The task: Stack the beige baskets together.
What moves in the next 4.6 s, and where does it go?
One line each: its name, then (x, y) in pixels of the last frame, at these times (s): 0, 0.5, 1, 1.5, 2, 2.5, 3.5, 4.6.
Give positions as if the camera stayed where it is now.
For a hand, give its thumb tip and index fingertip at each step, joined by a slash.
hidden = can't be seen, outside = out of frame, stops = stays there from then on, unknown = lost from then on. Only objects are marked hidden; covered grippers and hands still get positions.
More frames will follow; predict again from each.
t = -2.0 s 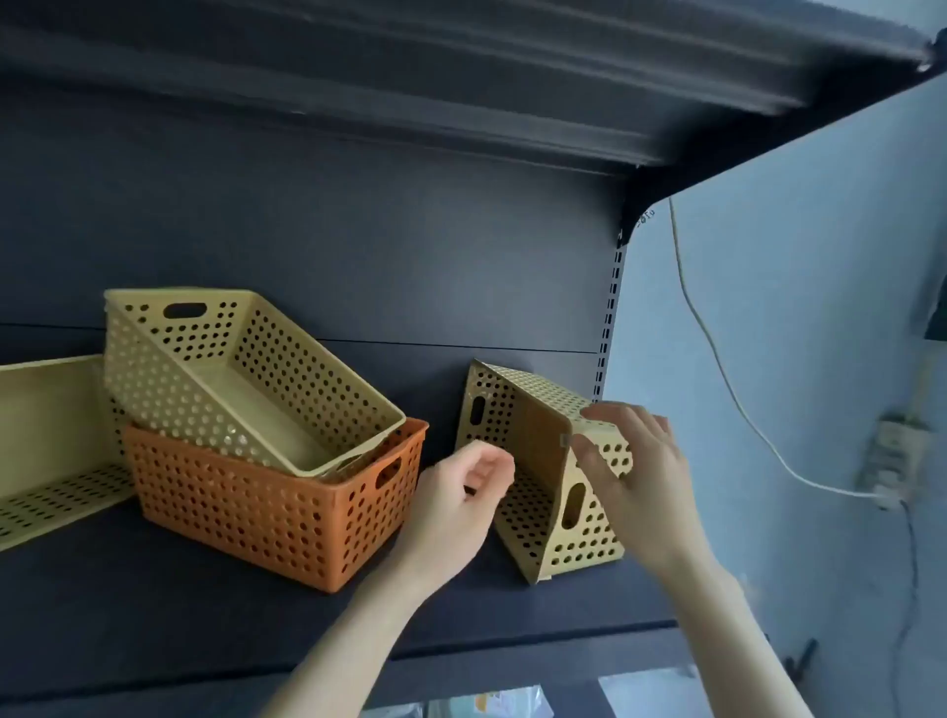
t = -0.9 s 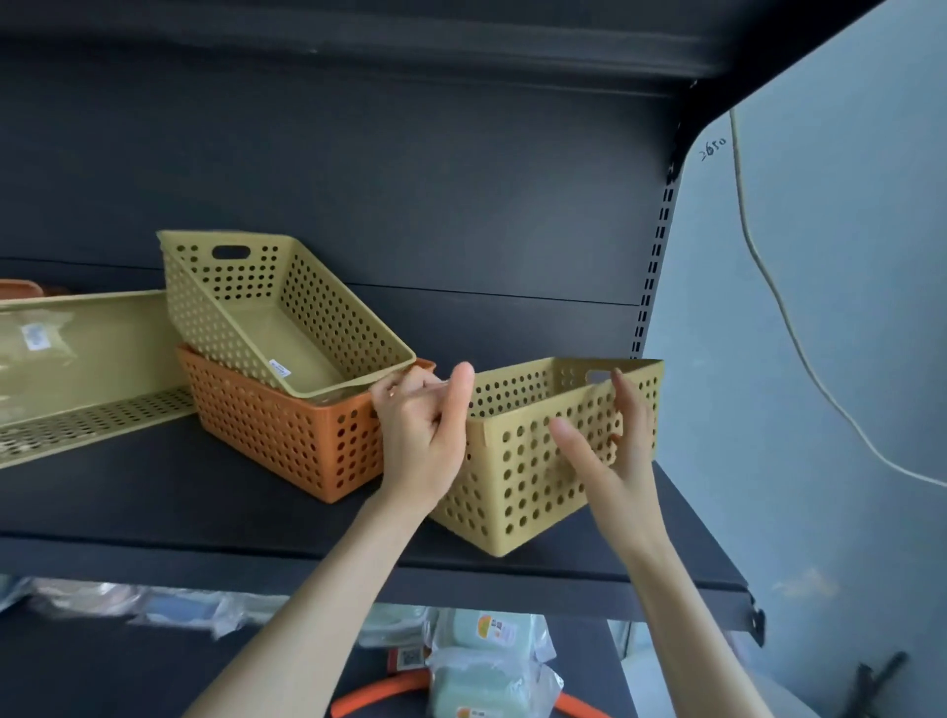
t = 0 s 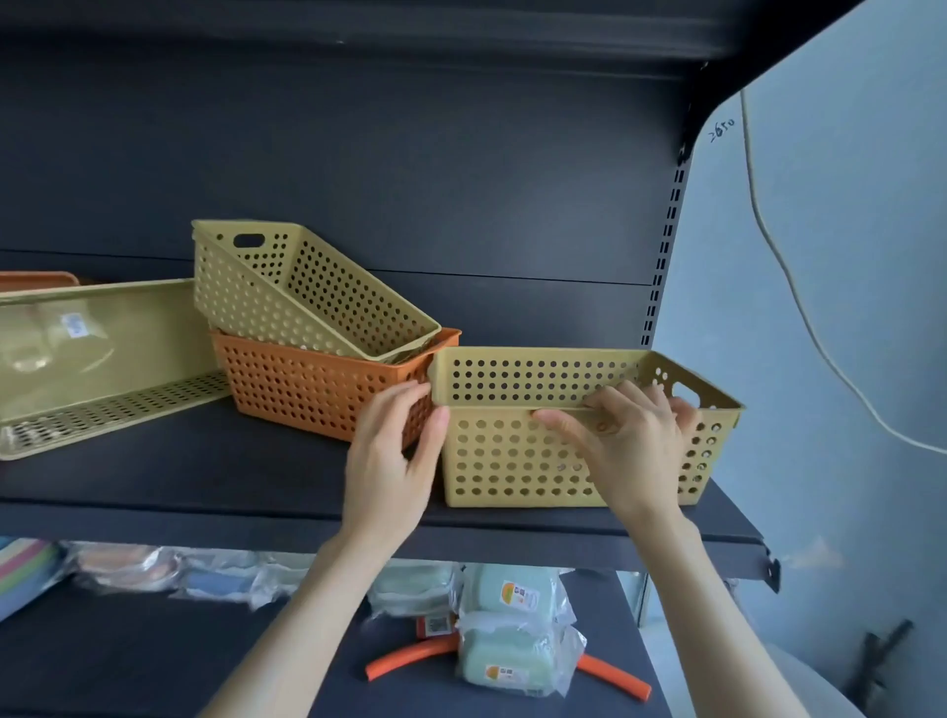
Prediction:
beige perforated basket: (580, 429) (572, 421) (570, 418) (565, 429) (565, 429) (583, 438) (359, 535) outside
beige perforated basket: (308, 296) (304, 289) (314, 293) (481, 283) (591, 320) (574, 348) (374, 395) outside
left hand: (442, 406)/(431, 384) (396, 352)/(387, 328) (396, 300)/(386, 294) (642, 238)/(625, 224) (609, 283)/(591, 248) (500, 350)/(432, 322) (175, 462)/(162, 389) outside
right hand: (541, 405)/(579, 417) (524, 396)/(564, 409) (525, 396)/(567, 410) (575, 380)/(680, 308) (685, 377)/(710, 328) (683, 383)/(736, 328) (510, 479)/(674, 377) outside/(122, 375)

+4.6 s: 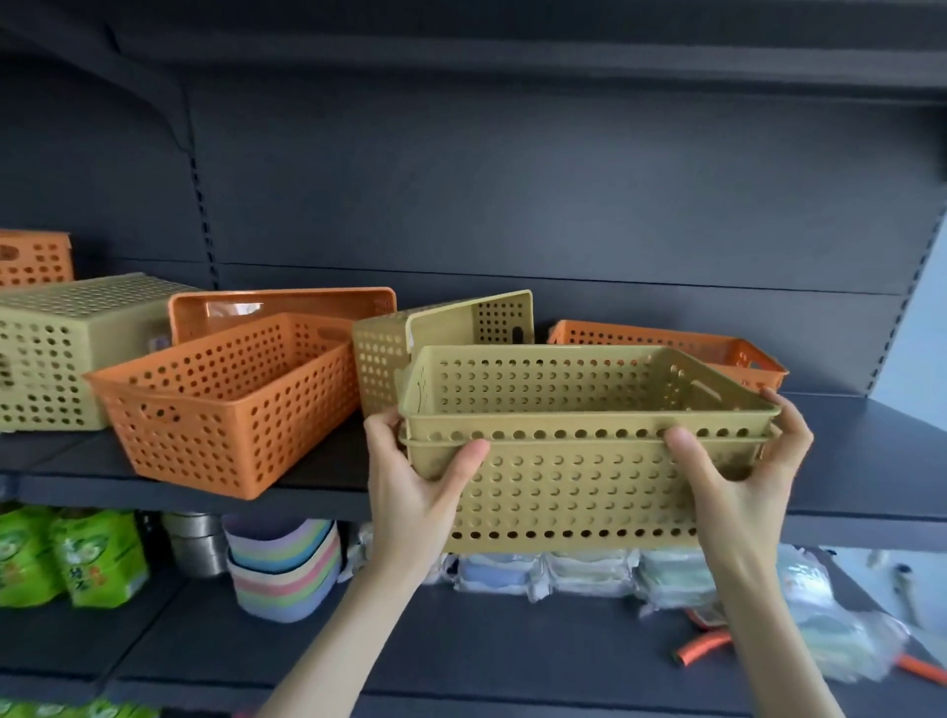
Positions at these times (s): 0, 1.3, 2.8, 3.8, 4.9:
beige perforated basket: (577, 486) (562, 473) (406, 438) (406, 438) (421, 408)
beige perforated basket: (577, 397) (556, 380) (396, 372) (396, 372) (414, 356)
beige perforated basket: (436, 333) (436, 357) (435, 227) (428, 333) (430, 329)
left hand: (488, 439)/(424, 407) (428, 322)/(416, 304) (182, 114)/(261, 149) (295, 288)/(263, 262) (354, 326)/(337, 327)
right hand: (674, 433)/(757, 386) (658, 426)/(732, 381) (516, 291)/(631, 225) (480, 329)/(574, 269) (483, 344)/(527, 310)

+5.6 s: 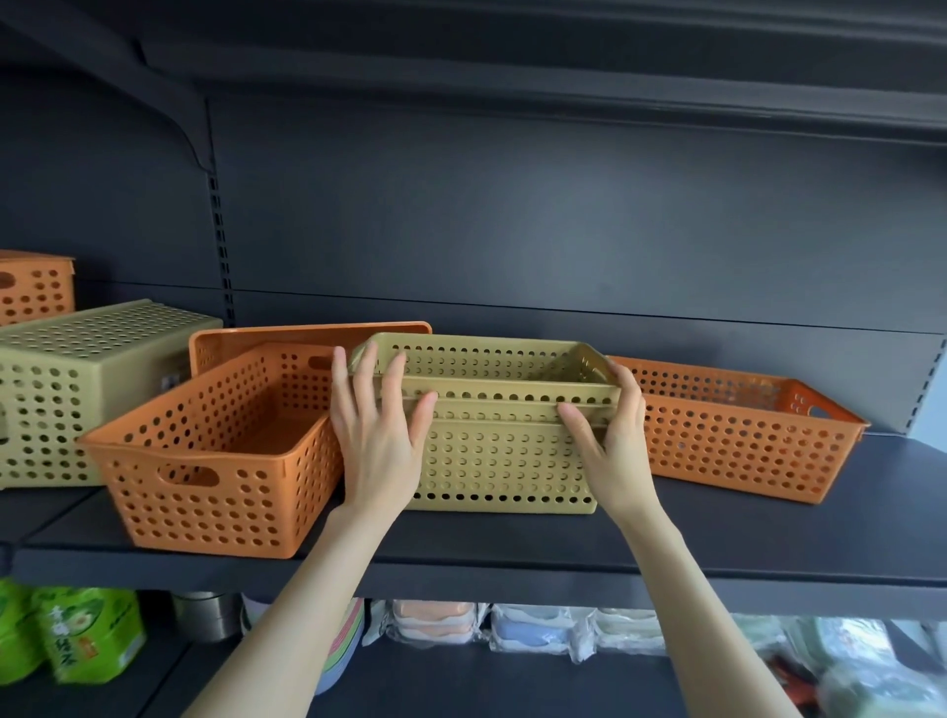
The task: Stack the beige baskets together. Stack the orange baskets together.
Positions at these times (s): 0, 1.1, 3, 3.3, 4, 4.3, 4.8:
beige perforated basket: (488, 370) (510, 373) (510, 373) (510, 373) hidden hidden hidden
orange perforated basket: (732, 429) (744, 428) outside outside outside outside outside
left hand: (429, 386)/(400, 357) (705, 475)/(658, 439) unknown
right hand: (564, 403)/(604, 359) (768, 443)/(785, 420) (57, 400)/(102, 341) (26, 326)/(51, 278) outside outside outside

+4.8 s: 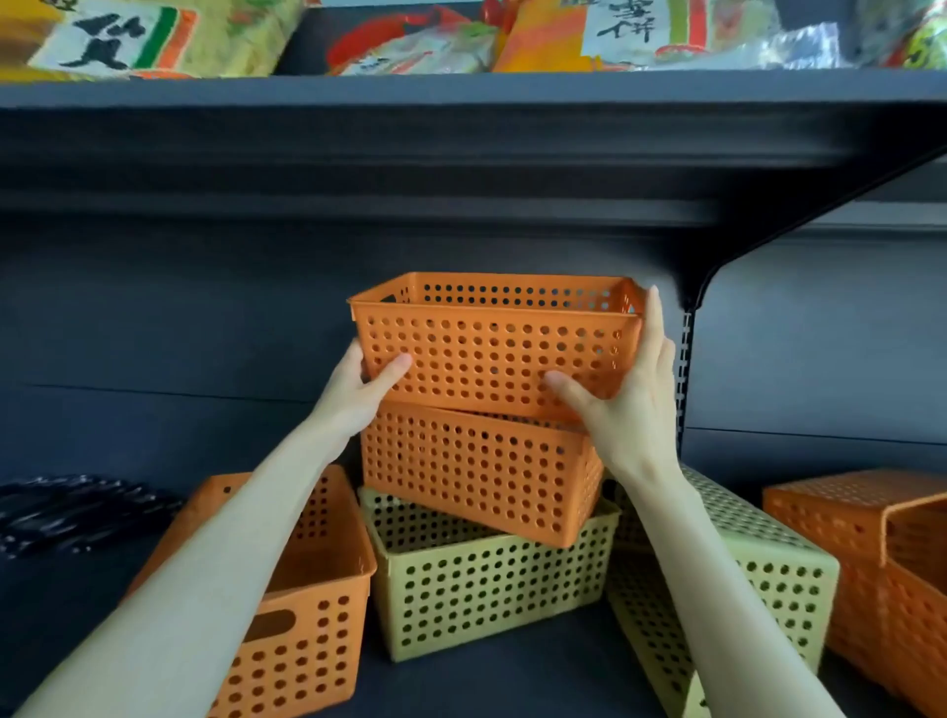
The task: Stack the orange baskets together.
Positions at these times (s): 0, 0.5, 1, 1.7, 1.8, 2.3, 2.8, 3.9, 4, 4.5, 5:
orange perforated basket: (496, 348) (483, 358) (486, 391) (334, 389) (314, 380) (371, 392) (369, 383) (323, 477) (323, 475) (297, 458) (297, 458)
orange perforated basket: (481, 471) (481, 471) (488, 461) (260, 493) (223, 491) (277, 509) (314, 496) (310, 552) (312, 546) (239, 519) (239, 519)
orange perforated basket: (274, 600) (274, 600) (274, 600) (274, 600) (274, 600) (274, 600) (274, 600) (219, 633) (226, 629) (240, 606) (240, 606)
left hand: (409, 351)/(395, 329) (399, 353)/(389, 338) (435, 402)/(374, 345) (41, 389)/(63, 386) (1, 380)/outside (130, 382)/(197, 389) (234, 422)/(193, 408) (119, 502)/(134, 524) (124, 500)/(139, 520) (177, 523)/(203, 518) outside
right hand: (546, 371)/(656, 281) (526, 390)/(622, 305) (535, 440)/(627, 364) (339, 449)/(407, 378) (301, 429)/(370, 366) (158, 505)/(298, 372) (274, 480)/(313, 386) (201, 560)/(253, 501) (201, 550)/(254, 501) (299, 532)/(332, 503) outside

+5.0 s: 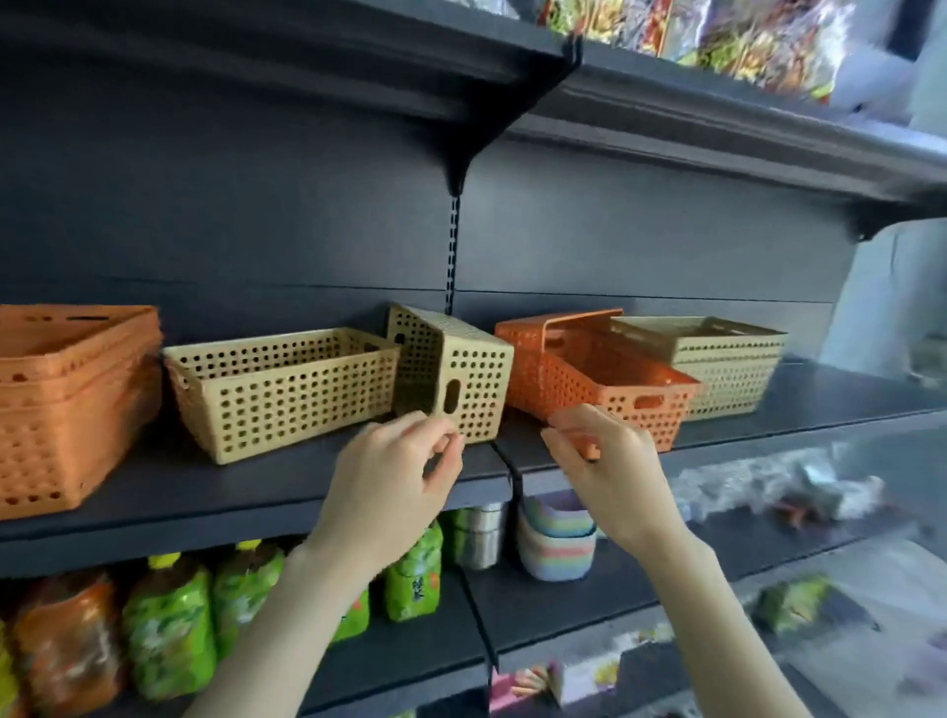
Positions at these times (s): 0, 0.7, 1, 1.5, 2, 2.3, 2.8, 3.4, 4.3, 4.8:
orange perforated basket: (545, 338) (545, 338) (553, 326) (528, 330) (530, 303) (531, 301) (542, 287) (542, 278) (568, 233) (600, 258)
left hand: (460, 435)/(459, 444) (591, 336)/(575, 320) (571, 316)/(529, 304) (562, 309)/(533, 307) (558, 294)/(526, 287) (561, 293)/(523, 293) (582, 288)/(552, 277) (560, 288)/(534, 265) (596, 259)/(558, 243) (638, 272)/(594, 227)
right hand: (548, 432)/(545, 427) (658, 333)/(650, 330) (628, 308)/(626, 301) (605, 311)/(601, 308) (614, 290)/(612, 275) (618, 290)/(619, 275) (629, 278)/(632, 257) (633, 279)/(631, 268) (674, 253)/(678, 226) (737, 265)/(746, 236)

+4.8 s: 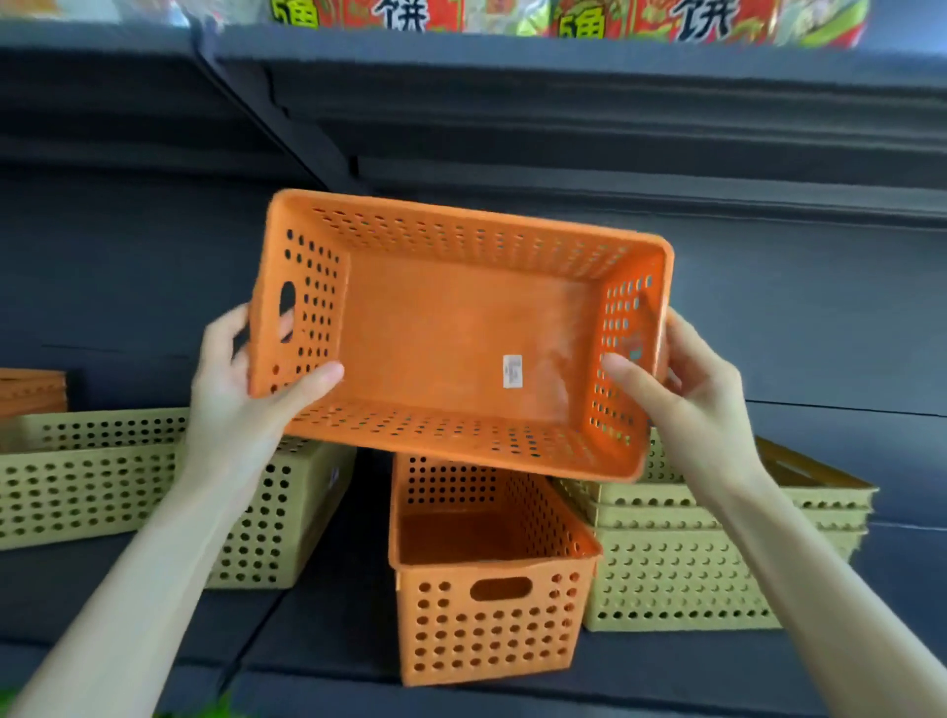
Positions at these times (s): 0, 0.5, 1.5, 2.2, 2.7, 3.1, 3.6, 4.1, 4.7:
orange perforated basket: (462, 338) (455, 415) (446, 431) (461, 500) (393, 516) (357, 522) (362, 536) (118, 619) outside
orange perforated basket: (488, 570) (488, 570) (488, 570) (488, 570) (403, 623) (374, 614) (389, 637) outside outside
left hand: (349, 366)/(276, 292) (278, 421)/(258, 376) (419, 445)/(423, 364) (397, 523)/(391, 456) (352, 563)/(263, 512) (398, 606)/(311, 523) (278, 631)/(219, 540) outside unknown
right hand: (604, 360)/(615, 305) (624, 564)/(682, 343) (517, 463)/(606, 360) (502, 531)/(547, 488) (472, 594)/(494, 523) (451, 583)/(435, 549) (449, 549)/(541, 490) (320, 642)/(429, 549) outside

